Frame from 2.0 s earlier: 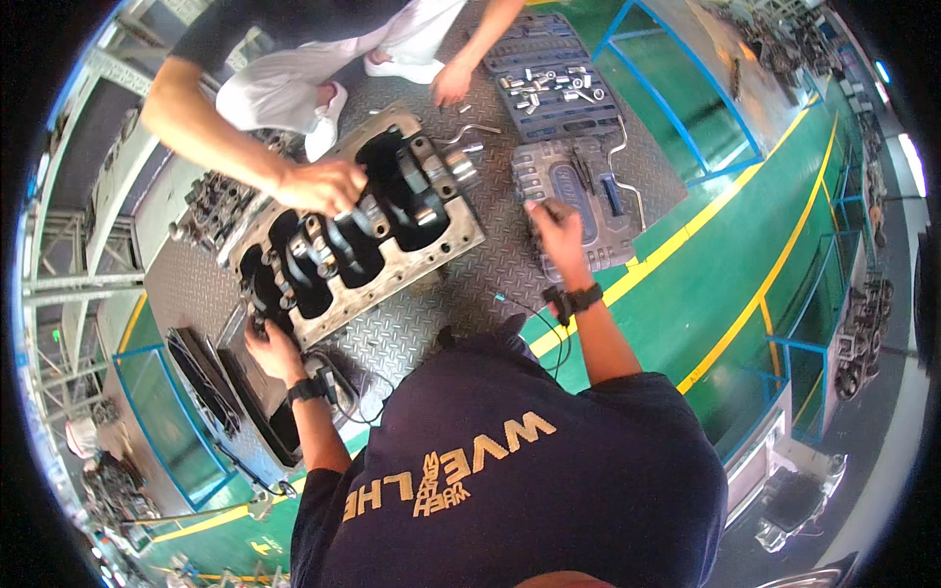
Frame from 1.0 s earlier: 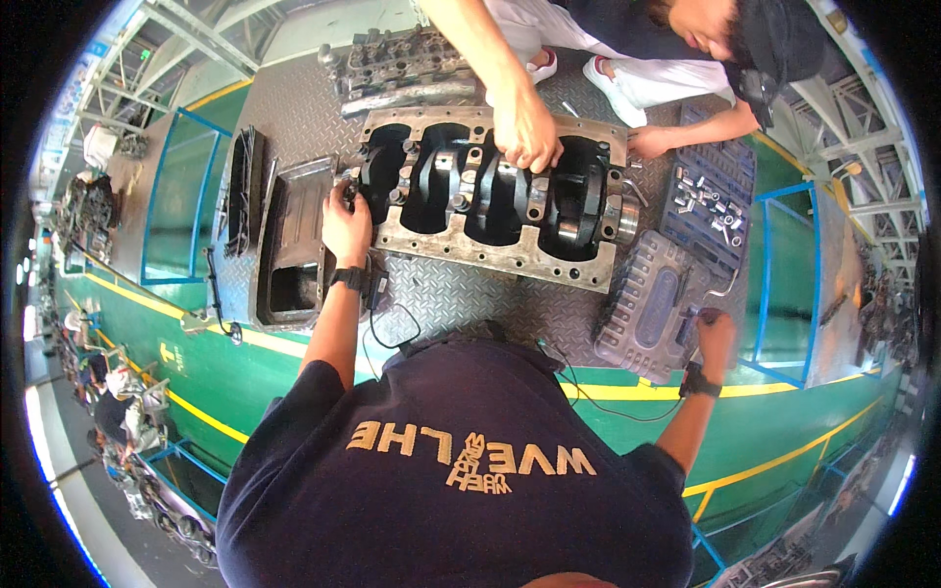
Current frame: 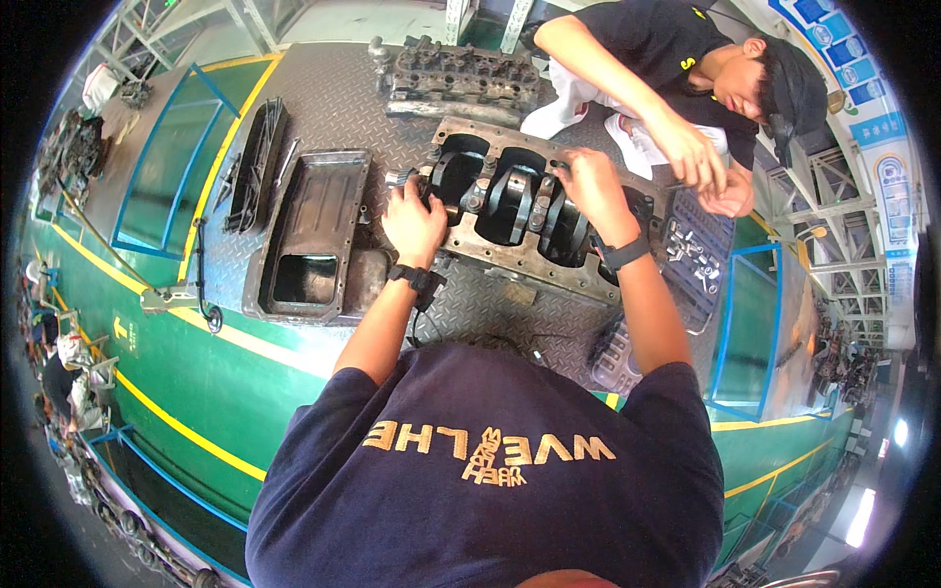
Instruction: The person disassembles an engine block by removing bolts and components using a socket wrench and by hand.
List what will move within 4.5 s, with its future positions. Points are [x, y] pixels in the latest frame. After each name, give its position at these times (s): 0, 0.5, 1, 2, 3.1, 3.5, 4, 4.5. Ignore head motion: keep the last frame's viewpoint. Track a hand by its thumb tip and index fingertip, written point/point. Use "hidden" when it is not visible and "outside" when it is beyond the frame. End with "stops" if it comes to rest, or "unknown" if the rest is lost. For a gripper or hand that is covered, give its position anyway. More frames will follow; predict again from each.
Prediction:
long dark bearing cap bolt: [562, 165] [536, 168] hidden hidden hidden hidden hidden hidden
long dark bearing cap bolt: [695, 323] [695, 323] [695, 323] [695, 323] [695, 323] [673, 314] [669, 309] [675, 326]
left hand: [432, 197]/[413, 179] [436, 205]/[424, 204] [438, 196]/[420, 179] [447, 204]/[437, 193] [402, 190]/[387, 173] [395, 191]/[384, 173] [408, 191]/[396, 174] [414, 192]/[401, 174]
right hand: [560, 169]/[564, 162] [545, 178]/[557, 174] [544, 166]/[564, 168] [545, 173]/[562, 179] [642, 334]/[632, 343] [661, 314]/[668, 317] [661, 310]/[674, 306] [677, 325]/[681, 322]

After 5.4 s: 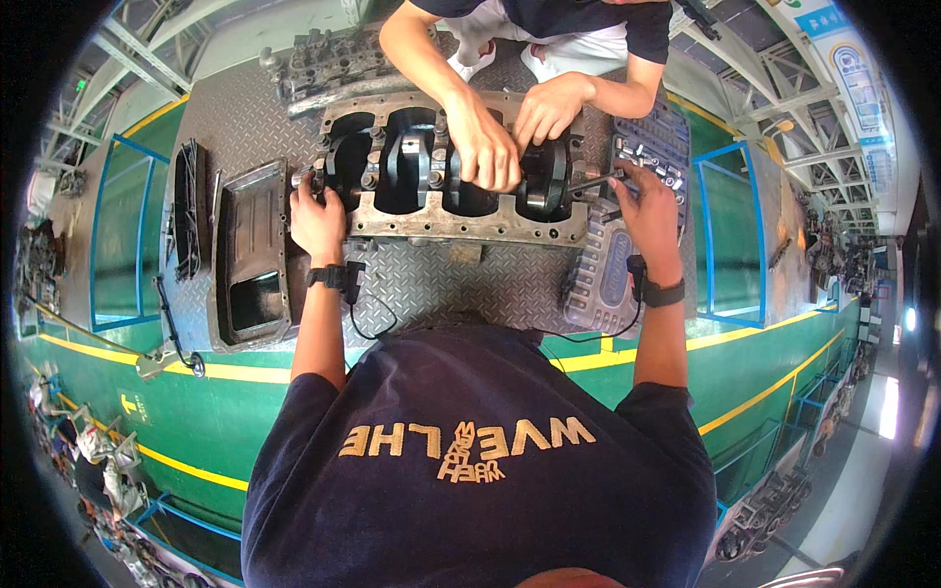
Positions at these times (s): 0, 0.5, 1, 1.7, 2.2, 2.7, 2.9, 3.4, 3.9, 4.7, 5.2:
long dark bearing cap bolt: [591, 184] [590, 190] [610, 189] [626, 136] [628, 138] [594, 174] [584, 179] [583, 178] [579, 174] [583, 187] [586, 187]
right hand: [615, 182]/[621, 165] [612, 192]/[612, 173] [610, 196]/[598, 169] [606, 130]/[616, 132] [611, 128]/[613, 129] [583, 186]/[590, 163] [581, 187]/[609, 181] [574, 190]/[597, 176] [569, 180]/[586, 179] [570, 190]/[595, 188] [571, 192]/[598, 202]

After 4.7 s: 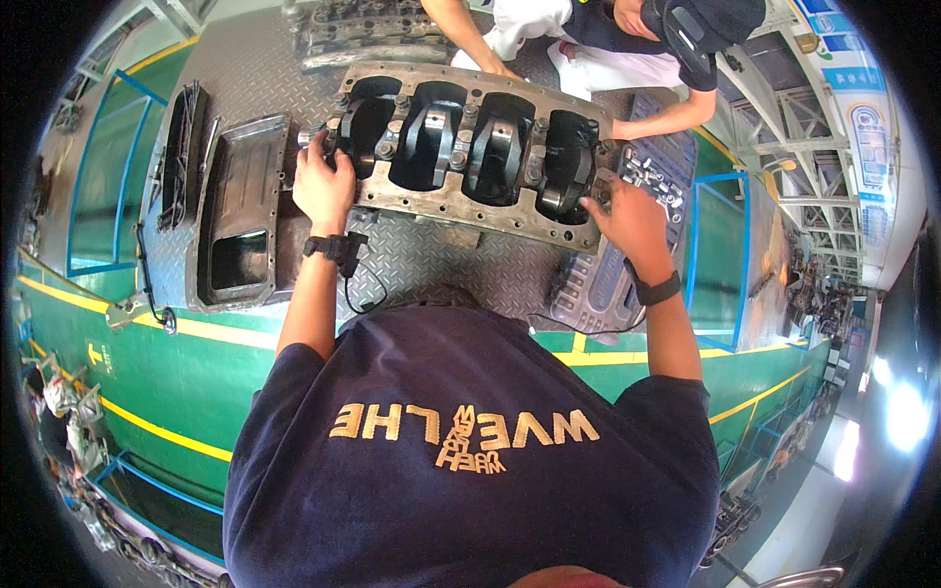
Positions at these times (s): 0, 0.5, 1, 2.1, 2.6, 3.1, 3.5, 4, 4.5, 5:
cranked steel speed handle: hidden hidden hidden hidden hidden hidden hidden [692, 295] [637, 272] [639, 268]
left hand: [338, 152]/[322, 132] [337, 150]/[320, 131] [336, 151]/[320, 131] [336, 153]/[320, 133] [335, 152]/[318, 132] [337, 155]/[317, 136] [318, 141]/[305, 141] [304, 127]/[283, 138] [302, 125]/[279, 140] [294, 129]/[264, 147]
right hand: [588, 193]/[611, 195] [586, 194]/[610, 209] [587, 194]/[610, 193] [595, 145]/[621, 151] [592, 141]/[615, 148] [597, 205]/[608, 209] [585, 209]/[595, 208] [582, 221]/[598, 214] [630, 314]/[632, 317] [620, 307]/[623, 311]

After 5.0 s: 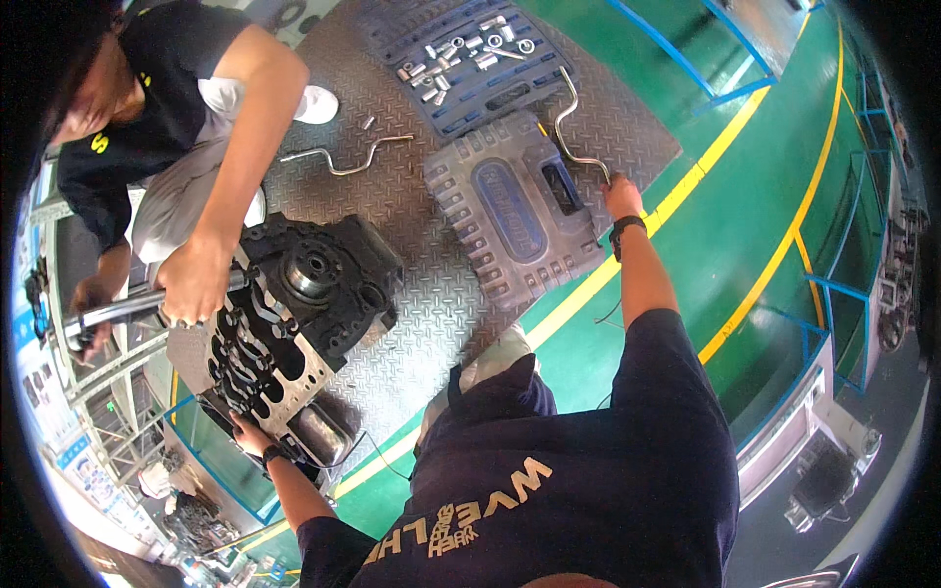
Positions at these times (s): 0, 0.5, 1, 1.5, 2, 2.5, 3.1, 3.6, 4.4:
cranked steel speed handle: [560, 138] [569, 151] [662, 346] [628, 330] [562, 157] [532, 112] [524, 92] [510, 50] [556, 57]
chrome socket with short extension: [504, 54] [504, 54] [504, 54] [504, 54] [504, 54] [504, 54] [504, 54] [487, 56] [531, 8]
left hand: [234, 412]/[243, 422] [241, 410]/[251, 418] [282, 438]/[275, 440] [362, 449]/[360, 434] [646, 207]/[570, 138] [577, 143]/[573, 139] [568, 116]/[564, 135] [545, 152]/[551, 158] [511, 176]/[523, 178]
right hand: [601, 182]/[611, 179] [603, 179]/[608, 194] [599, 279]/[600, 307] [537, 224]/[551, 252] [515, 194]/[509, 182] [467, 187]/[486, 200] [481, 178]/[491, 186] [498, 63]/[501, 61] [548, 10]/[516, 30]

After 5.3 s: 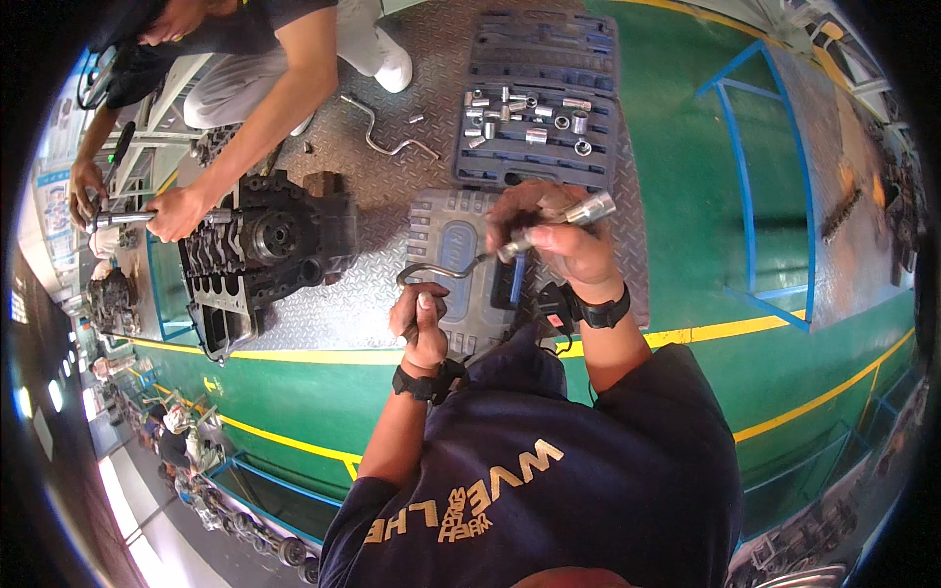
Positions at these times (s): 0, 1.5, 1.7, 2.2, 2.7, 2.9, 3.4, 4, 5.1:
cranked steel speed handle: [444, 272] [431, 265] [433, 264] [429, 262] [417, 258] [417, 262] [422, 278] [438, 278] [422, 310]
chrome socket with short extension: [566, 223] [497, 216] [499, 175] [535, 159] [543, 161] [546, 161] [553, 163] hidden hidden
large chrome socket: [488, 129] [488, 129] [488, 129] [488, 129] [488, 129] [488, 129] [481, 120] [444, 141] [338, 311]
left hand: [424, 293]/[440, 293] [420, 283]/[437, 284] [419, 282]/[436, 284] [409, 281]/[428, 282] [416, 283]/[432, 287] [412, 290]/[428, 293] [416, 307]/[433, 308] [405, 297]/[424, 299] [422, 315]/[433, 317]
right hand: [544, 237]/[494, 210] [474, 203]/[458, 192] [496, 199]/[503, 189] [548, 155]/[547, 155] [508, 117]/[507, 108] [512, 114]/[514, 109] [480, 120]/[480, 114] [470, 173]/[485, 135] [426, 259]/[417, 208]

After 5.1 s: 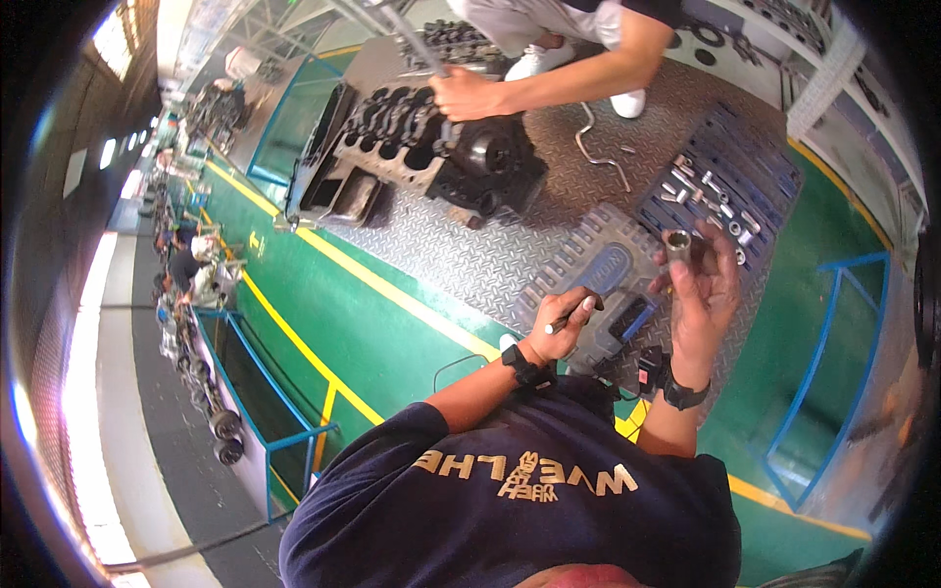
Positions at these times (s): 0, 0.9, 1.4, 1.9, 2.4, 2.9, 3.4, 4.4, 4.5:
cranked steel speed handle: [591, 298] [320, 336] [335, 335] [336, 333] [339, 341] [341, 333] [341, 330] [264, 312] [248, 295]
large chrome socket: [678, 247] [386, 162] [418, 136] [422, 130] [430, 130] [432, 136] [432, 134] [310, 139] [315, 122]
left hand: [591, 302]/[594, 309] [300, 326]/[310, 324] [307, 316]/[318, 313] [309, 312]/[320, 309] [311, 323]/[321, 319] [318, 311]/[331, 309] [321, 305]/[333, 304] [247, 293]/[259, 290] [230, 281]/[242, 278]
right hand: [688, 260]/[696, 222] [431, 149]/[435, 131] [459, 137]/[457, 120] [447, 119]/[483, 106] [470, 131]/[466, 113] [470, 143]/[467, 123] [464, 145]/[469, 119] [331, 139]/[339, 123] [335, 126]/[344, 111]

